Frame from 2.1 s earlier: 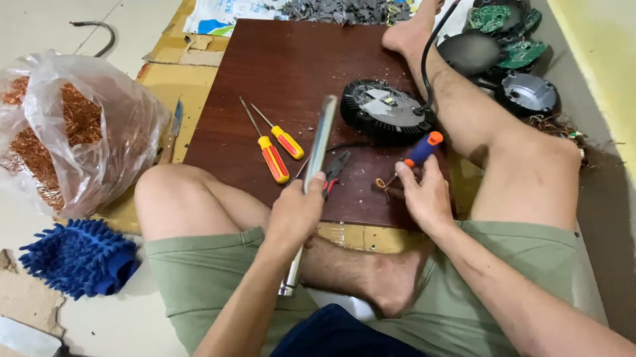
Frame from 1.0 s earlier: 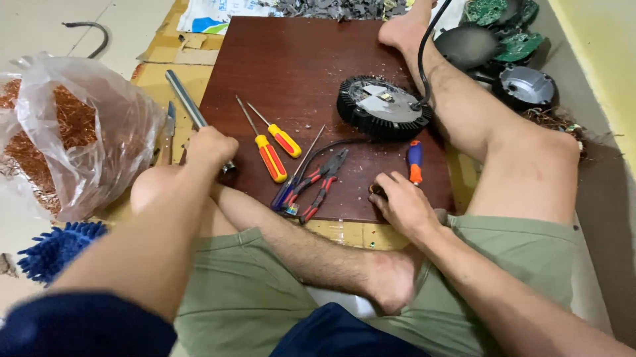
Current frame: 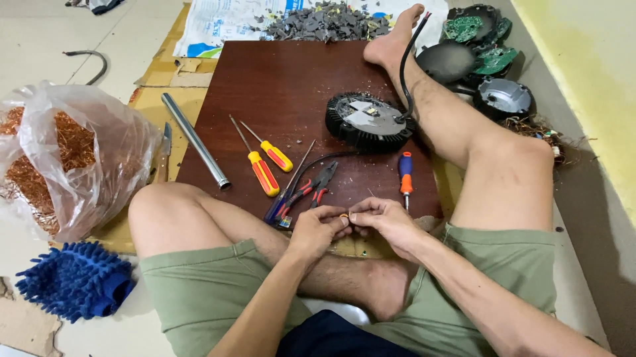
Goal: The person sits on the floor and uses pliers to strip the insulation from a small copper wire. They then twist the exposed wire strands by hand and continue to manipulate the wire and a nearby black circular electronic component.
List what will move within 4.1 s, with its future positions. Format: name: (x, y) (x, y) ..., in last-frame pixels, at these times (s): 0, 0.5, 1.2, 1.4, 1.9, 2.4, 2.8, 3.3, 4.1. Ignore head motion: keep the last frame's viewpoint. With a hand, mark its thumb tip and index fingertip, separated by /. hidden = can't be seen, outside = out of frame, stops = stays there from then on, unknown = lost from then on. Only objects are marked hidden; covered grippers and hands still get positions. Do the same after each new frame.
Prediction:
red and black pliers: (313, 188) (313, 188) (313, 188) (313, 188) (320, 185) (343, 177) (355, 194) (356, 199) (366, 200)
small copper wire coil: (346, 217) (346, 217) (351, 216) (370, 206) (379, 195) (384, 186) (381, 184) stops
left hand: (350, 221)/(347, 209) (346, 221)/(345, 210) (353, 221)/(350, 214) (368, 212)/(371, 199) (314, 201)/(298, 188) (323, 204)/(329, 187) (329, 218)/(338, 186) (335, 223)/(337, 200) (352, 229)/(348, 213)
right hand: (350, 219)/(350, 213) (362, 212)/(365, 208) (354, 219)/(352, 216) (372, 200)/(372, 203) (380, 195)/(380, 193) (388, 187)/(389, 184) (387, 188)/(387, 184) (383, 194)/(387, 187) (381, 191)/(386, 185)

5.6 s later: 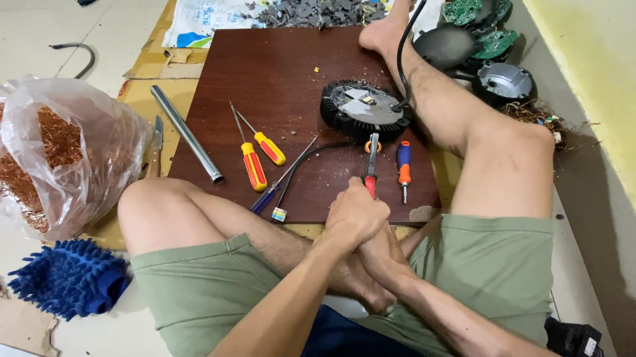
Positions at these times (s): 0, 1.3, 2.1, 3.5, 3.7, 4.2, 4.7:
red and black pliers: (371, 175) (356, 202) (359, 176) (356, 204) (354, 204) (297, 163) (293, 164)
small copper wire coil: (373, 147) (376, 192) (362, 150) (374, 170) (377, 174) (375, 177) (352, 211)
left hand: (373, 206)/(361, 193) (349, 212)/(338, 204) (370, 211)/(364, 198) (369, 225)/(367, 236) (371, 223)/(370, 233) (309, 174)/(294, 170) (353, 211)/(351, 207)
right hand: (346, 232)/(349, 232) (373, 184)/(374, 197) (337, 236)/(331, 213) (367, 170)/(372, 171) (375, 174)/(378, 172) (380, 179)/(381, 177) (352, 211)/(347, 206)

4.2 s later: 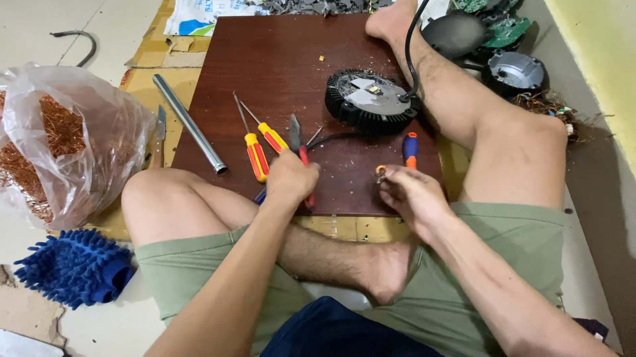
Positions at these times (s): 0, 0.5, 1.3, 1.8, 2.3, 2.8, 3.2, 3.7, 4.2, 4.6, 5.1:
small copper wire coil: (381, 171) (356, 205) (350, 196) (348, 202) (357, 205) (356, 202) (354, 193) (367, 185) (369, 190) (357, 198) (369, 194)
left hand: (313, 167)/(298, 163) (357, 205)/(355, 200) (347, 197)/(347, 194) (349, 204)/(350, 200) (356, 205)/(355, 209) (356, 201)/(357, 207) (344, 200)/(348, 209) (360, 190)/(361, 194) (363, 194)/(368, 189) (364, 189)/(373, 196) (366, 200)/(367, 194)
right hand: (385, 172)/(386, 170) (356, 205)/(351, 200) (348, 204)/(348, 208) (349, 200)/(350, 207) (354, 204)/(344, 211) (353, 196)/(351, 200) (370, 189)/(361, 200) (386, 179)/(378, 187) (372, 191)/(364, 202) (371, 184)/(364, 192) (367, 188)/(364, 203)

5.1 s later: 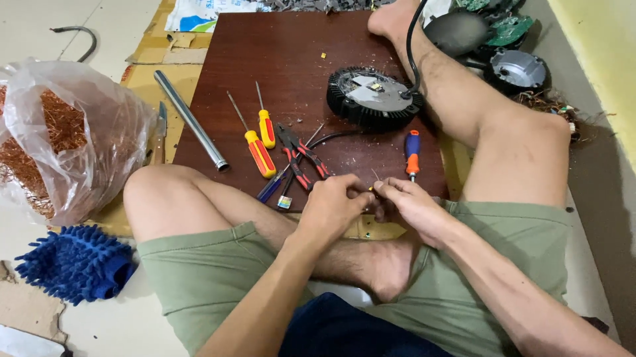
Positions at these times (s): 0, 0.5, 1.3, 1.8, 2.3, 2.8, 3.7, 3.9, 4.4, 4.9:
small copper wire coil: (372, 192) (368, 185) (368, 189) (354, 203) (349, 203) (360, 206) (366, 206) (367, 205) (358, 203) (351, 200)
left hand: (369, 198)/(369, 192) (370, 184)/(361, 194) (368, 194)/(369, 193) (361, 192)/(366, 198) (358, 199)/(362, 205) (364, 199)/(364, 204) (352, 204)/(352, 201) (349, 205)/(349, 203) (349, 200)/(350, 200) (346, 199)/(349, 197)
right hand: (369, 186)/(367, 201) (370, 184)/(369, 195) (371, 186)/(371, 199) (367, 188)/(363, 197) (365, 189)/(362, 198) (369, 184)/(366, 195) (357, 211)/(352, 205) (359, 214)/(357, 210) (358, 212)/(355, 205) (353, 202)/(350, 206)

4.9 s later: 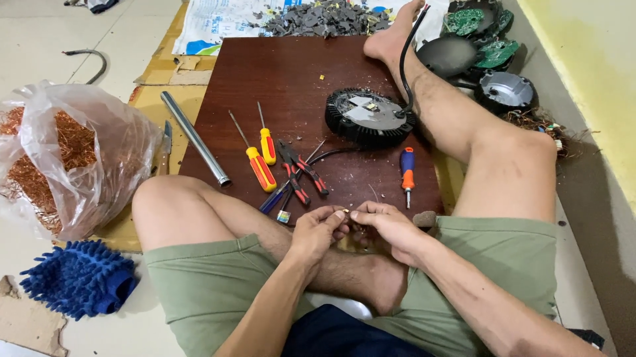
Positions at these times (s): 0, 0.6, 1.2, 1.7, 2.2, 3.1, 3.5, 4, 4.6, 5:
small copper wire coil: (348, 213) (348, 218) (349, 209) (351, 234) (356, 244) (353, 216) (349, 217) (354, 228) (351, 218) (358, 219)
left hand: (343, 213)/(346, 211) (342, 216)/(346, 215) (349, 210)/(347, 212) (352, 227)/(348, 229) (354, 227)/(350, 237) (354, 223)/(351, 219) (355, 219)/(354, 214) (356, 226)/(352, 219) (351, 220)/(353, 218) (350, 222)/(348, 223)
right hand: (350, 216)/(347, 220) (345, 221)/(347, 225) (353, 212)/(348, 213) (352, 215)/(348, 215) (358, 223)/(357, 237) (358, 213)/(352, 217) (356, 209)/(354, 217) (361, 214)/(362, 224) (356, 216)/(359, 218) (364, 217)/(364, 223)

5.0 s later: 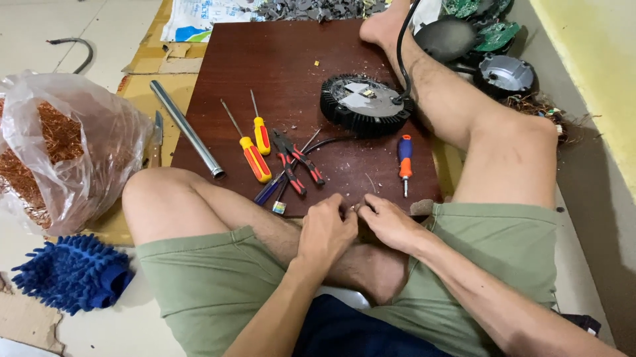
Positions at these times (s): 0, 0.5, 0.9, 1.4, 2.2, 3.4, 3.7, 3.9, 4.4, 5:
small copper wire coil: (355, 209) (352, 204) (350, 204) (343, 216) (347, 212) (361, 209) (363, 214) (355, 206) (356, 206) (359, 198)
left hand: (347, 212)/(345, 213) (347, 205)/(355, 200) (342, 202)/(349, 195) (338, 204)/(343, 198) (344, 205)/(346, 200) (360, 205)/(358, 207) (357, 210)/(356, 208) (347, 198)/(344, 198) (354, 203)/(353, 197) (361, 196)/(358, 197)
right hand: (361, 207)/(362, 212) (358, 206)/(361, 213) (354, 206)/(353, 211) (347, 214)/(348, 210) (355, 204)/(352, 205) (361, 196)/(358, 201) (362, 201)/(359, 209) (353, 204)/(350, 213) (362, 199)/(359, 202) (363, 191)/(358, 199)

